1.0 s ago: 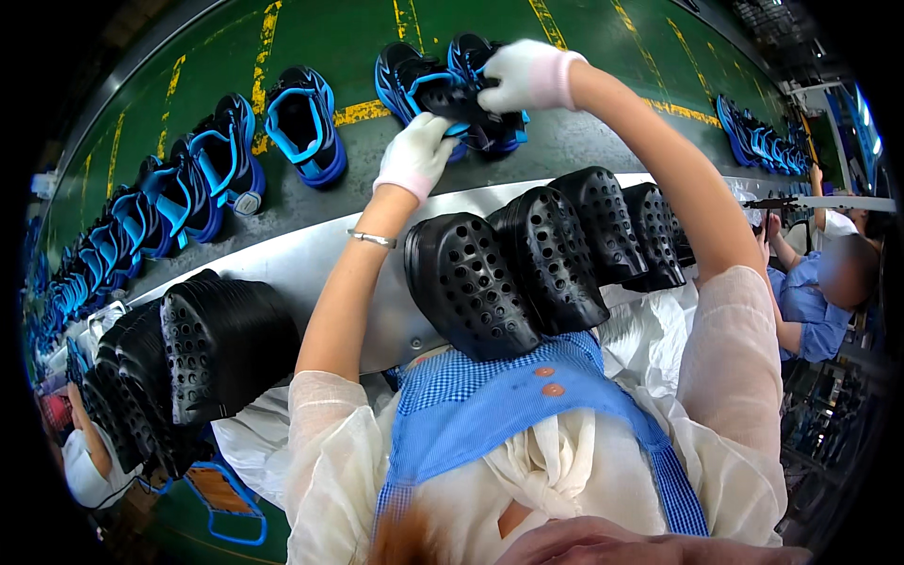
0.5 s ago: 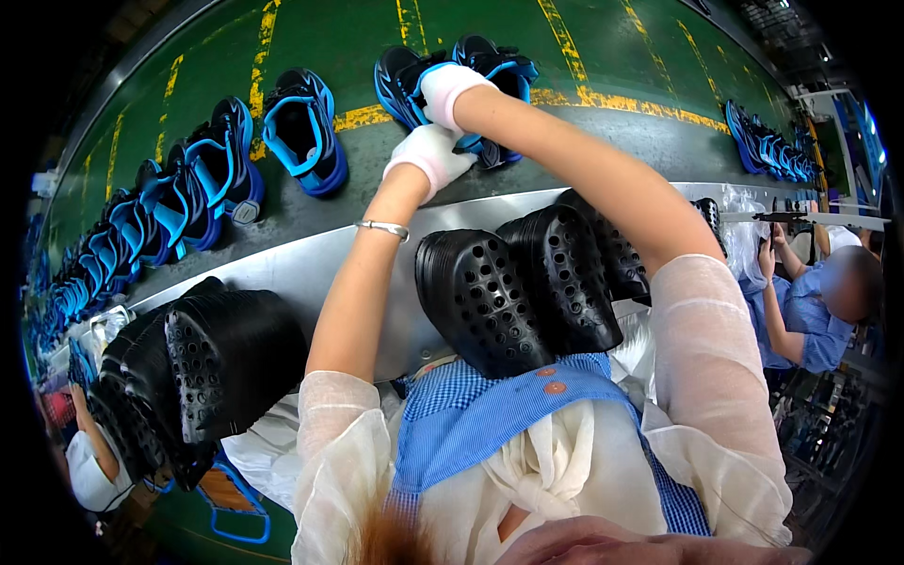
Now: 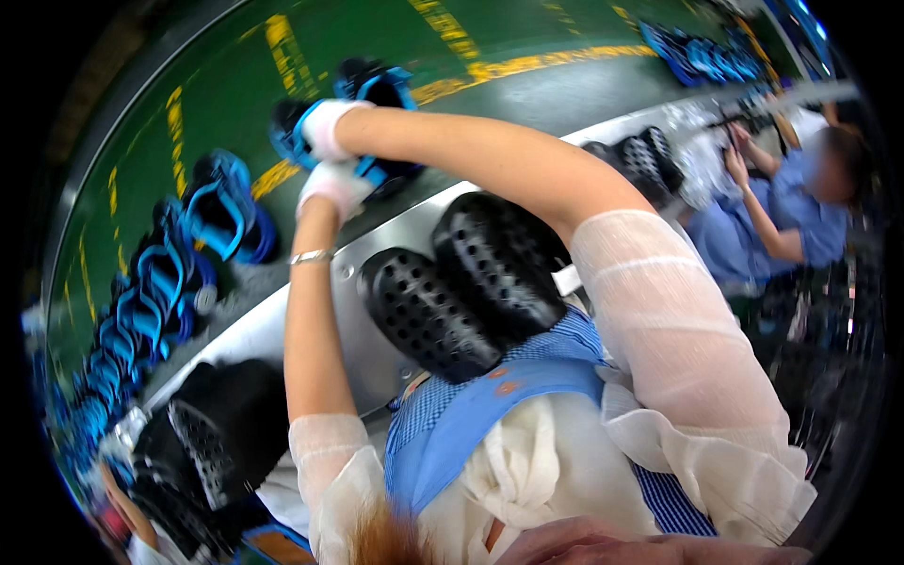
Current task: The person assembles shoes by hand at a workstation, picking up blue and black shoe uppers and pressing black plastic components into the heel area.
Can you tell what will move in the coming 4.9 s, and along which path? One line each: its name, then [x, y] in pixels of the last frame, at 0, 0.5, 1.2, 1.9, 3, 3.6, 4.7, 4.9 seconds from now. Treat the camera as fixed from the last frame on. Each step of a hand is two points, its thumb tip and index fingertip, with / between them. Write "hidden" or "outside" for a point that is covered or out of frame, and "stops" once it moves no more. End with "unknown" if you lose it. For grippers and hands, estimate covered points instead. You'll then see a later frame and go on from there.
blue and black sneaker: [305, 141] [322, 153] [309, 161] [302, 164] stops
blue and black sneaker: [380, 105] [380, 105] [380, 105] [380, 105] [369, 121] [370, 127] [353, 141] [356, 147]
black perforated plastic insert: [661, 158] [661, 158] [673, 153] [380, 158] [375, 115] hidden hidden hidden
left hand: [370, 180]/[362, 171] [346, 191]/[330, 203] [323, 205]/[313, 189] [371, 151]/[383, 116] [431, 153]/[419, 140] [434, 165]/[409, 162] [393, 173]/[372, 176] [390, 179]/[371, 179]
right hand: [318, 160]/[316, 153] [664, 133]/[663, 122] [676, 178]/[690, 169] [466, 183]/[464, 135] [393, 114]/[404, 106] [380, 134]/[366, 124] [645, 61]/[645, 63] [674, 53]/[671, 59]

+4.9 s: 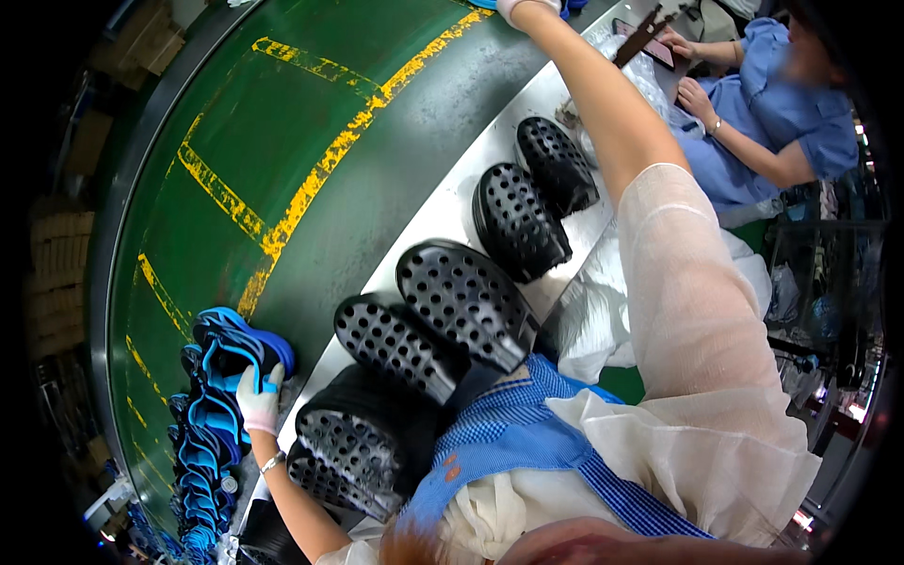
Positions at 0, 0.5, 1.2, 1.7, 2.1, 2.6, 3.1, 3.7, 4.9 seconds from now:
blue and black sneaker: [240, 352] [240, 348] [237, 344] [239, 347] [237, 352] [238, 346] [223, 392] stops
blue and black sneaker: hidden outside [446, 32] [262, 250] [262, 264] [262, 264] [262, 264] [268, 237] [268, 254]
blue and black sneaker: hidden outside outside [302, 191] [286, 227] stops
left hand: [277, 363]/[265, 371] [283, 377]/[267, 372] [286, 360]/[274, 371] [283, 349]/[273, 356] [282, 344]/[272, 348] [274, 343]/[260, 344] [246, 361]/[226, 339] [272, 231]/[267, 227] [285, 245]/[273, 238]
right hand: outside outside [460, 13]/[476, 2] [292, 203]/[307, 182] [382, 204]/[393, 182] [572, 244]/[569, 229] [557, 281]/[565, 279] [535, 272]/[542, 273] [543, 276]/[547, 277]

